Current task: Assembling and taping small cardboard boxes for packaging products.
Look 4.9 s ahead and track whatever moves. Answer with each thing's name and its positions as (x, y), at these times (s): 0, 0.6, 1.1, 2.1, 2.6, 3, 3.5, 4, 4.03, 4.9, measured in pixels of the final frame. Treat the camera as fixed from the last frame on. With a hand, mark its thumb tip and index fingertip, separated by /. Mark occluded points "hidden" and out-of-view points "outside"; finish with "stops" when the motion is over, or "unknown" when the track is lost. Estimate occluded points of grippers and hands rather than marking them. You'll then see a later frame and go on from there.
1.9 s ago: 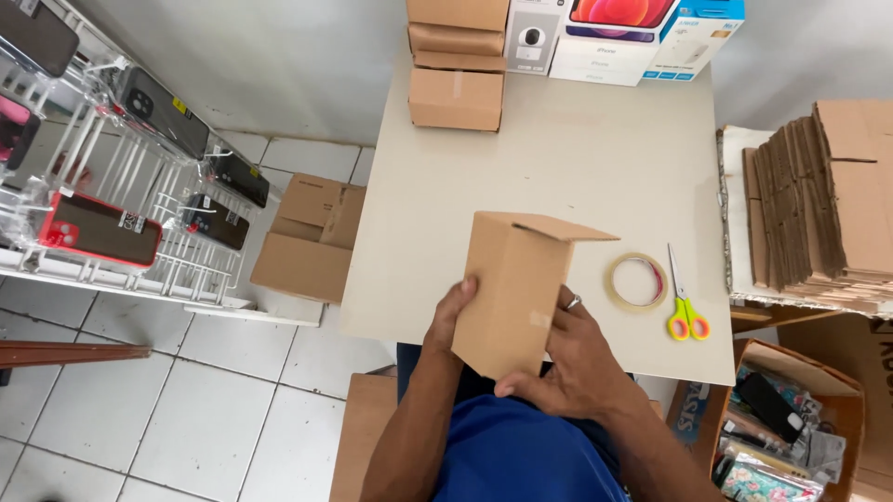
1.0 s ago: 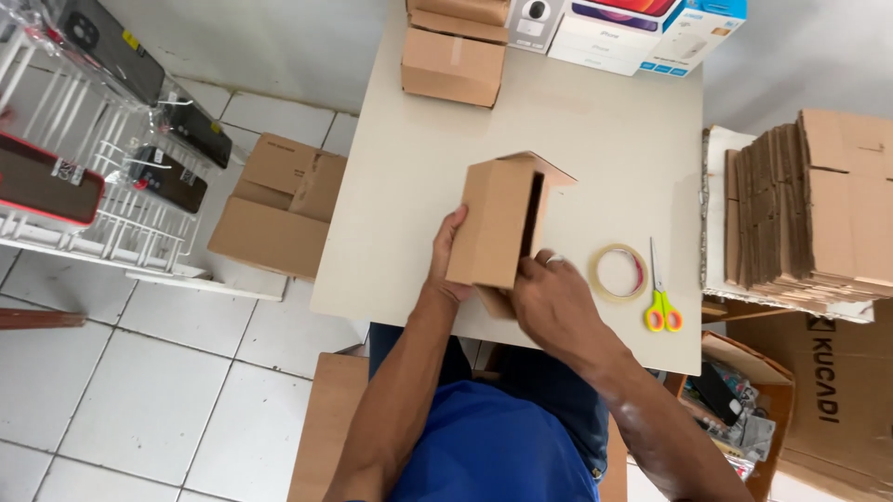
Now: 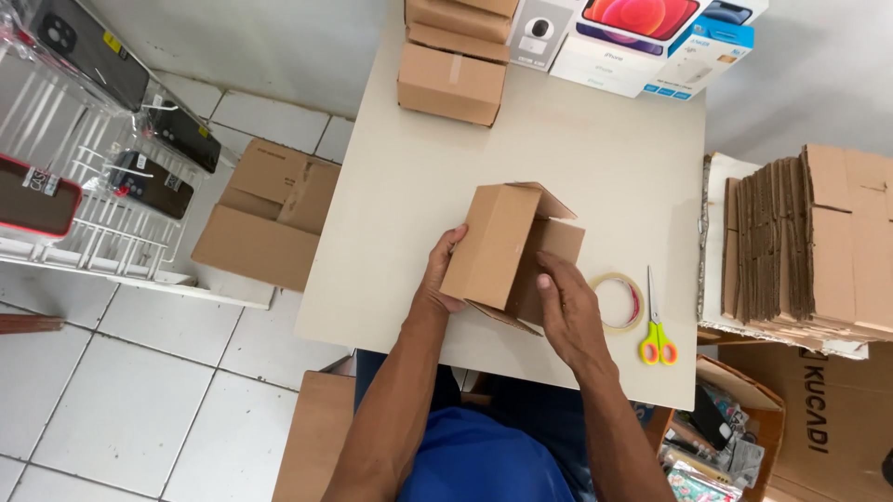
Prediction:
small brown cardboard box: (508, 254) (508, 261) (502, 259) (500, 256) (501, 253) (487, 243) (484, 244) (486, 249) (487, 247) (509, 250)
left hand: (467, 227)/(493, 233) (474, 231)/(496, 235) (463, 227)/(486, 229) (463, 222)/(493, 225) (461, 224)/(487, 225) (462, 213)/(494, 217) (457, 224)/(480, 220) (465, 220)/(496, 220) (462, 221)/(492, 221) (505, 233)/(466, 216)
right hand: (545, 274)/(534, 255) (460, 326)/(521, 207) (427, 279)/(470, 199) (489, 283)/(494, 248) (519, 271)/(584, 230) (469, 269)/(491, 232) (499, 256)/(533, 209) (429, 310)/(491, 245) (435, 307)/(491, 246) (550, 257)/(547, 230)

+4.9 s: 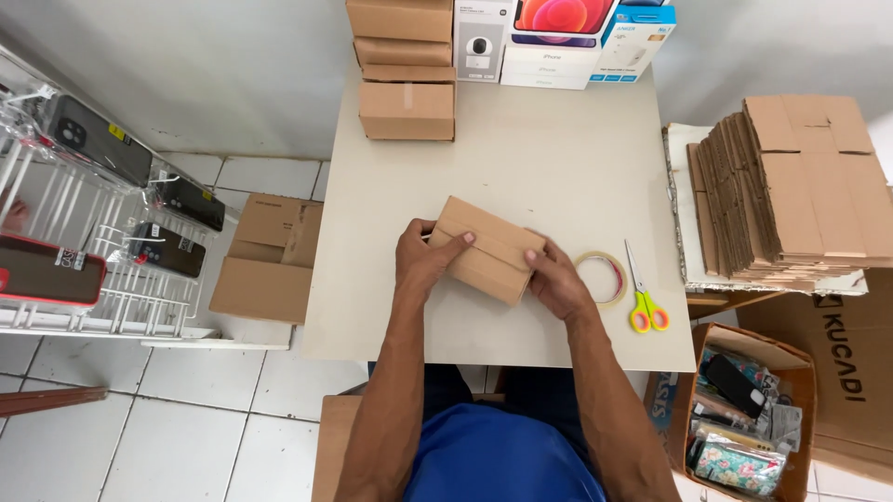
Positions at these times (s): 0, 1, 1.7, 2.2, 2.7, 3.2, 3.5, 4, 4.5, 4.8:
small brown cardboard box: (486, 250) (487, 225) (494, 231) stops
roll of clear tape: (599, 279) (599, 279) (599, 279) (599, 279) (599, 279) (599, 279) (599, 279) (599, 279) (598, 281) (587, 312)
left hand: (476, 234)/(442, 226) (477, 218)/(444, 179) (511, 277)/(498, 222) (503, 270)/(494, 229) (497, 266)/(487, 239) (498, 265)/(488, 222) (504, 267)/(490, 218) (507, 281)/(503, 256) (531, 310)/(534, 289) (544, 309)/(547, 287)
right hand: (526, 250)/(523, 227) (493, 259)/(508, 218) (507, 272)/(528, 227) (517, 271)/(531, 225) (511, 268)/(528, 232) (507, 277)/(530, 204) (518, 282)/(561, 215) (599, 316)/(600, 298) (602, 308)/(603, 301) (620, 346)/(603, 334)

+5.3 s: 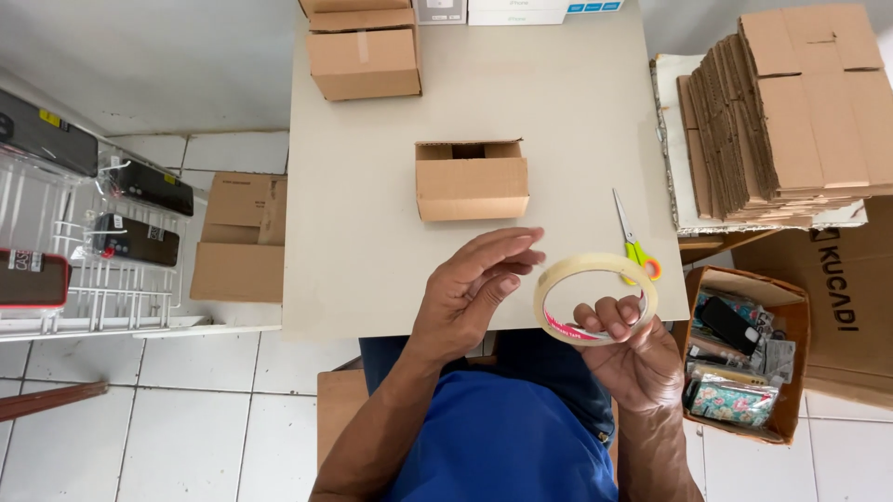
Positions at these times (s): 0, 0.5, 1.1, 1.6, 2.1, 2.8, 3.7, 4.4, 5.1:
small brown cardboard box: (472, 181) (472, 181) (472, 181) (472, 181) (472, 181) (472, 181) (496, 205) (492, 215) (505, 222)
roll of clear tape: (596, 298) (574, 318) (545, 295) (532, 292) (534, 308) (547, 316) (583, 315) (580, 318) (572, 260)
left hand: (520, 277)/(532, 240) (530, 304)/(541, 284) (539, 282)/(541, 279) (527, 264)/(532, 260) (526, 262)/(529, 263) (539, 277)/(531, 274) (493, 229)/(481, 200) (486, 228)/(486, 215) (524, 272)/(500, 225)
right hand: (643, 325)/(627, 321) (613, 324)/(603, 320) (571, 293)/(542, 280) (539, 285)/(541, 242) (530, 273)/(514, 263) (539, 287)/(537, 285) (591, 280)/(585, 276) (600, 278)/(593, 280) (544, 228)/(541, 233)

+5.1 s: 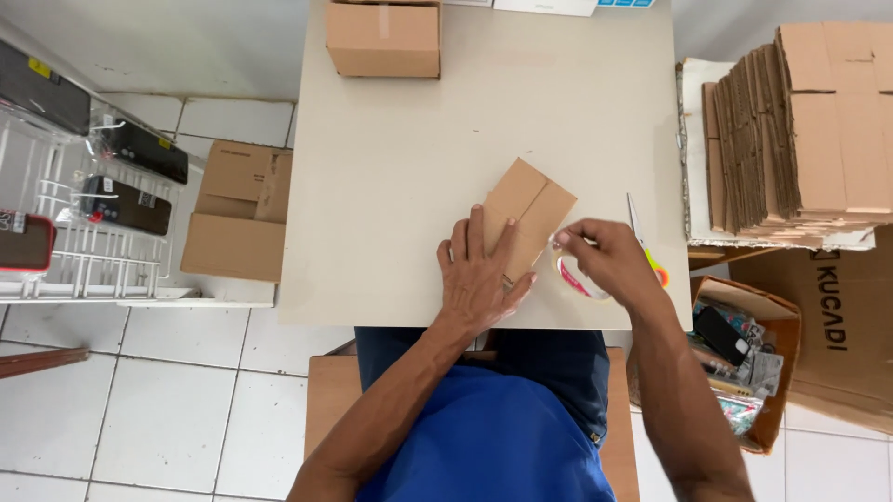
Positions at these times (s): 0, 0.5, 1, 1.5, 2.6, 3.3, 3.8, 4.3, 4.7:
small brown cardboard box: (519, 223) (517, 228) (505, 230) (500, 230) (514, 230) (496, 228) (505, 224) (523, 239) (536, 246)
roll of clear tape: (587, 269) (627, 245) (629, 258) (618, 263) (617, 236) (607, 249) (605, 255) (601, 254) (609, 257)
left hand: (535, 276)/(513, 226) (503, 284)/(508, 228) (477, 284)/(500, 231) (484, 276)/(496, 231) (506, 277)/(509, 236) (504, 264)/(496, 232) (497, 267)/(496, 227) (545, 302)/(524, 248) (555, 304)/(539, 252)
right hand: (561, 234)/(557, 238) (604, 217)/(594, 220) (602, 228)/(596, 232) (596, 239)/(588, 245) (579, 211)/(577, 217) (572, 222)/(566, 228) (571, 229)/(565, 237) (566, 228)/(560, 233) (572, 232)/(565, 239)

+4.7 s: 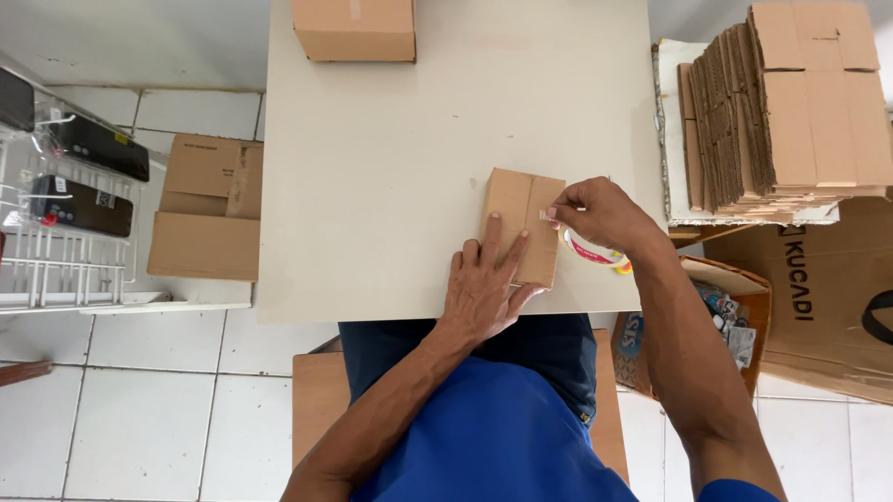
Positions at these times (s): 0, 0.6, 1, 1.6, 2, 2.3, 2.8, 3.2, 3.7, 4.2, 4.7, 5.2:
roll of clear tape: (594, 237) (588, 235) (585, 236) (584, 243) (584, 244) (583, 247) (584, 249) (582, 249) (580, 225) (579, 221) (577, 220) (573, 225)
left hand: (543, 287)/(525, 235) (551, 286)/(519, 237) (553, 283)/(519, 241) (551, 284)/(516, 246) (552, 284)/(519, 240) (550, 283)/(520, 244) (550, 283)/(518, 244) (550, 283)/(519, 238) (534, 254)/(517, 243) (528, 243)/(525, 200) (533, 236)/(528, 184) (532, 237)/(525, 186)
right hand: (557, 214)/(550, 221) (545, 223)/(543, 230) (536, 224)/(538, 231) (533, 226)/(537, 238) (534, 224)/(538, 236) (534, 226)/(537, 238) (535, 224)/(537, 234) (531, 226)/(533, 236) (542, 195)/(541, 204) (544, 190)/(541, 197) stops

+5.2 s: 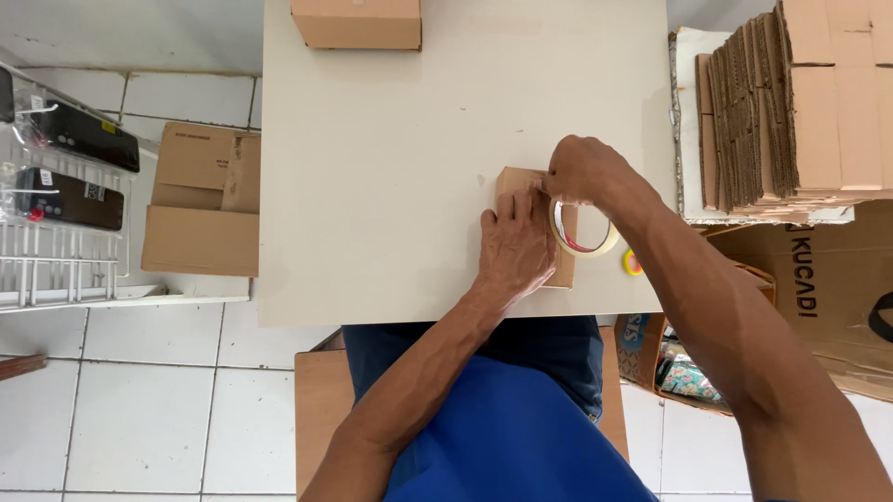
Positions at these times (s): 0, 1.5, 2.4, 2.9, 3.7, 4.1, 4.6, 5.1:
small brown cardboard box: (537, 227) (537, 228) (543, 235) (539, 243) (545, 250) (551, 257) (549, 253) (552, 214)
roll of clear tape: (585, 223) hidden (622, 204) (591, 192) (601, 172) (607, 176) (582, 161) (549, 112)
yellow-green and orange scissors: (632, 251) (632, 251) (632, 251) hidden hidden hidden (632, 236) (627, 226)
left hand: (544, 237)/(538, 184) (544, 235)/(536, 183) (558, 195)/(566, 172) (539, 202)/(553, 178) (549, 215)/(564, 200) (553, 224)/(577, 211) (543, 219)/(561, 199) (540, 185)/(547, 157)
right hand: (551, 183)/(559, 193) (577, 192)/(573, 205) (571, 213)/(571, 201) (598, 215)/(606, 205) (585, 204)/(594, 183) (592, 199)/(624, 144) (634, 254)/(644, 236) (634, 249)/(634, 233)

